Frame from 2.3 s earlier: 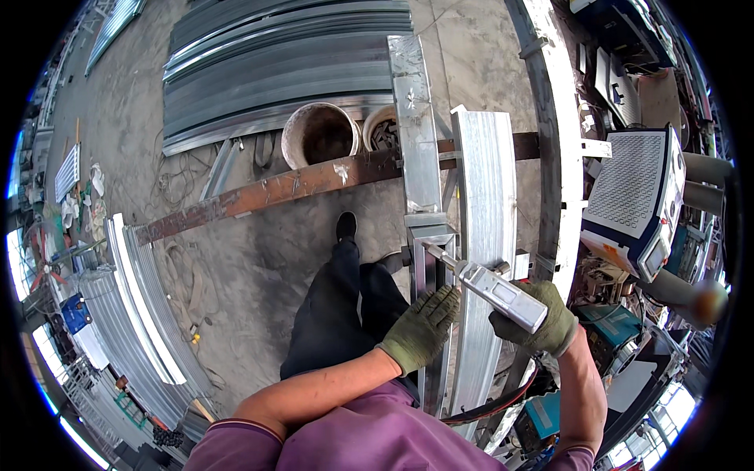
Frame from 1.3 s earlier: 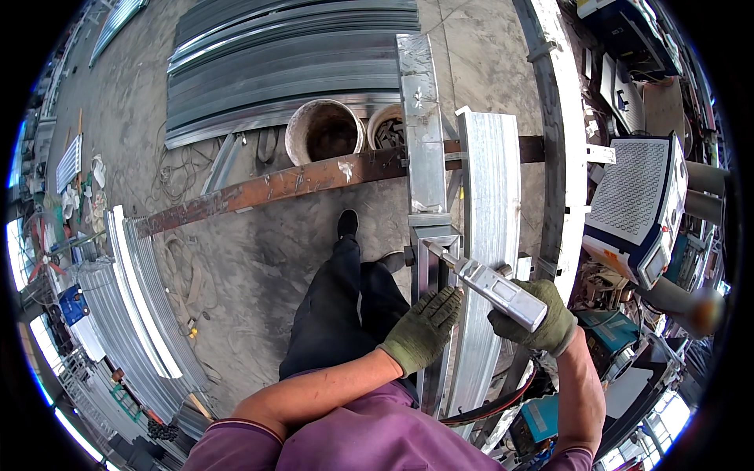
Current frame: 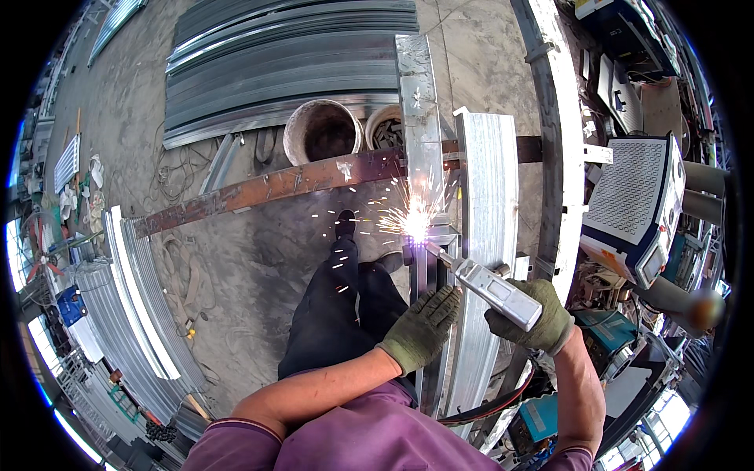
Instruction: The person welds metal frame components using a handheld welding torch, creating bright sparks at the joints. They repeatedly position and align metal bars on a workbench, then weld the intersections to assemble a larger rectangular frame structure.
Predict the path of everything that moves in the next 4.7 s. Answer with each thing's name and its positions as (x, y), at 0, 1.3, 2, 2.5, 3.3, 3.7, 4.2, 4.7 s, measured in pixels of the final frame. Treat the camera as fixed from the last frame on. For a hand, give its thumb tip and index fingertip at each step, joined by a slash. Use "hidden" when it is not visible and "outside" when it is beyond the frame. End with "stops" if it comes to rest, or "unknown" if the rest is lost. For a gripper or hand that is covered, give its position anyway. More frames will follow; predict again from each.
silver handheld welding torch: (496, 293) (499, 297) (493, 305) (516, 319) (508, 420) (379, 336) (349, 298) (350, 293)
right hand: (493, 316)/(500, 304) (496, 321)/(503, 310) (489, 331)/(501, 318) (490, 347)/(497, 332) (481, 398)/(490, 392) (342, 305)/(357, 303) (313, 266)/(323, 266) (319, 257)/(328, 259)

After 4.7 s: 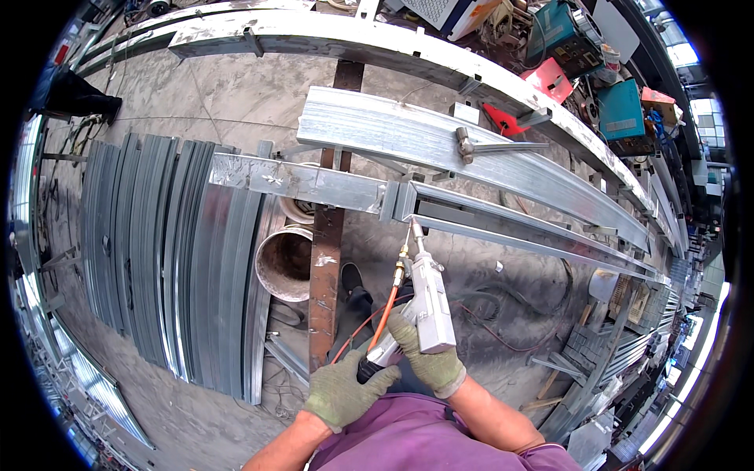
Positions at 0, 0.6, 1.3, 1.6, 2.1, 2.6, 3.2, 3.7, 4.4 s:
silver handheld welding torch: (431, 303) (431, 302) (429, 304) (426, 305) (423, 308) (386, 310) (163, 303) (636, 345) (628, 357)
left hand: (401, 373)/(364, 362) (398, 375)/(356, 354) (394, 376)/(356, 355) (393, 377)/(355, 357) (393, 379)/(356, 360) (366, 385)/(341, 370) (321, 381)/(320, 380) (575, 417)/(579, 400) (613, 394)/(616, 375)
right hand: (388, 324)/(393, 314) (389, 317)/(404, 289) (385, 320)/(408, 281) (384, 323)/(394, 302) (381, 327)/(391, 310) (345, 344)/(354, 321) (353, 420)/(351, 365) (477, 392)/(488, 375) (577, 356)/(590, 351)

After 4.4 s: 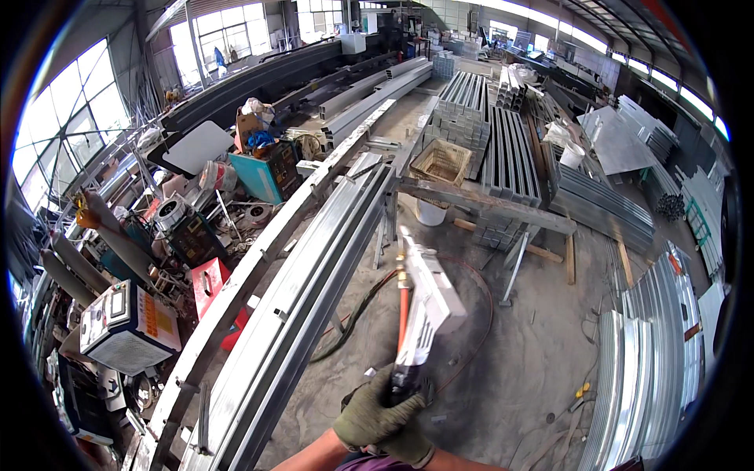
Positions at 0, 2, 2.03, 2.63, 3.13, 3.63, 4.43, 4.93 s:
silver handheld welding torch: (429, 294) (478, 202) (478, 203) (464, 211) stops
black tape measure: hidden hidden hidden hidden hidden (574, 264) (589, 241) (509, 205)
left hand: (421, 400)/(405, 375) (422, 224)/(417, 232) (420, 223)/(415, 231) (450, 220)/(444, 227) (455, 230)/(451, 233) (453, 234)/(451, 239) (483, 226)/(477, 230) (513, 203)/(507, 211)
right hand: (367, 425)/(372, 402) (477, 206)/(477, 210) (476, 207)/(477, 210) (477, 217)/(475, 218) (560, 260)/(558, 263) (575, 256)/(572, 260) (595, 238)/(595, 239) (513, 202)/(510, 200)

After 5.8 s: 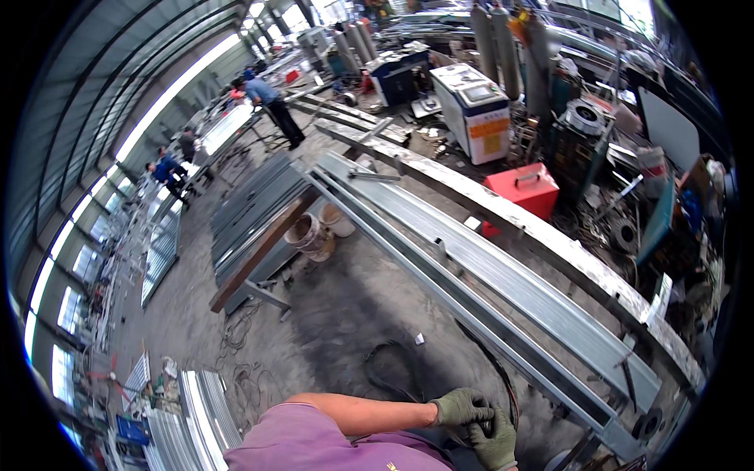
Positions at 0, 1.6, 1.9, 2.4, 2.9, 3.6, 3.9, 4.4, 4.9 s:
black tape measure: (482, 422) (505, 411) (499, 385) (488, 372) (489, 375) (560, 433) (578, 451) (579, 445) (578, 441)
left hand: (493, 412)/(483, 414) (386, 238)/(388, 239) (381, 238)/(387, 238) (374, 236)/(379, 237) (372, 241)/(378, 242) (377, 245)/(379, 246) (401, 257)/(402, 260) (422, 271)/(417, 277) (424, 271)/(420, 280)
right hand: (474, 423)/(493, 401) (512, 420)/(513, 416) (492, 385)/(495, 385) (482, 370)/(485, 372) (481, 372)/(484, 374) (558, 418)/(558, 417) (582, 448)/(581, 446) (592, 446)/(589, 443) (592, 444)/(590, 442)

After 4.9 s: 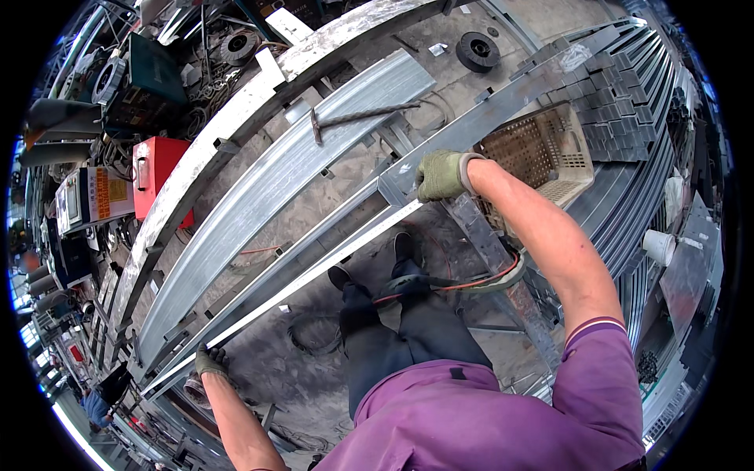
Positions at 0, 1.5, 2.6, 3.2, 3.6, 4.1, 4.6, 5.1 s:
black tape measure: (425, 192) (439, 198) (400, 120) (389, 107) (392, 113) (415, 157) (411, 168) (412, 169)
left hand: (197, 341)/(206, 345) (211, 332)/(220, 332) (192, 332)/(194, 328) (194, 328)/(195, 323) (202, 336)/(206, 328) (192, 342)/(198, 342) (194, 346)/(202, 349) (194, 348)/(200, 348)
right hand: (427, 201)/(427, 192) (437, 194)/(439, 187) (423, 109)/(423, 105) (419, 99)/(415, 93) (386, 119)/(400, 110) (401, 160)/(407, 155) (397, 165)/(403, 158) (398, 167)/(402, 158)

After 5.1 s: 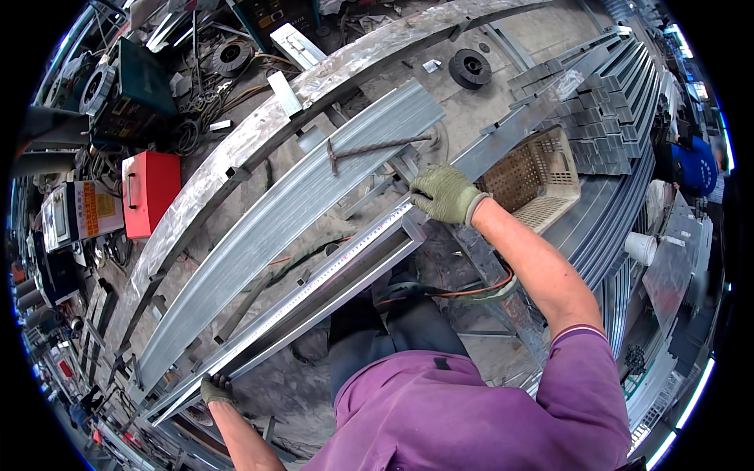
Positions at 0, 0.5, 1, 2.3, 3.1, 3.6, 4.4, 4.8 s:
black tape measure: (418, 195) (416, 196) (377, 273) (475, 328) (520, 364) (527, 372) (524, 365) hidden
left hand: (201, 371)/(207, 371) (200, 371)/(207, 370) (187, 374)/(193, 367) (339, 317)/(336, 319) (511, 364)/(512, 359) (524, 353)/(529, 340) (492, 338)/(512, 317) (504, 342)/(517, 323)
right hand: (414, 200)/(417, 190) (413, 200)/(414, 190) (388, 289)/(390, 270) (471, 325)/(462, 326) (525, 371)/(535, 358) (532, 370)/(529, 367) (526, 362)/(528, 356) (525, 369)/(523, 365)

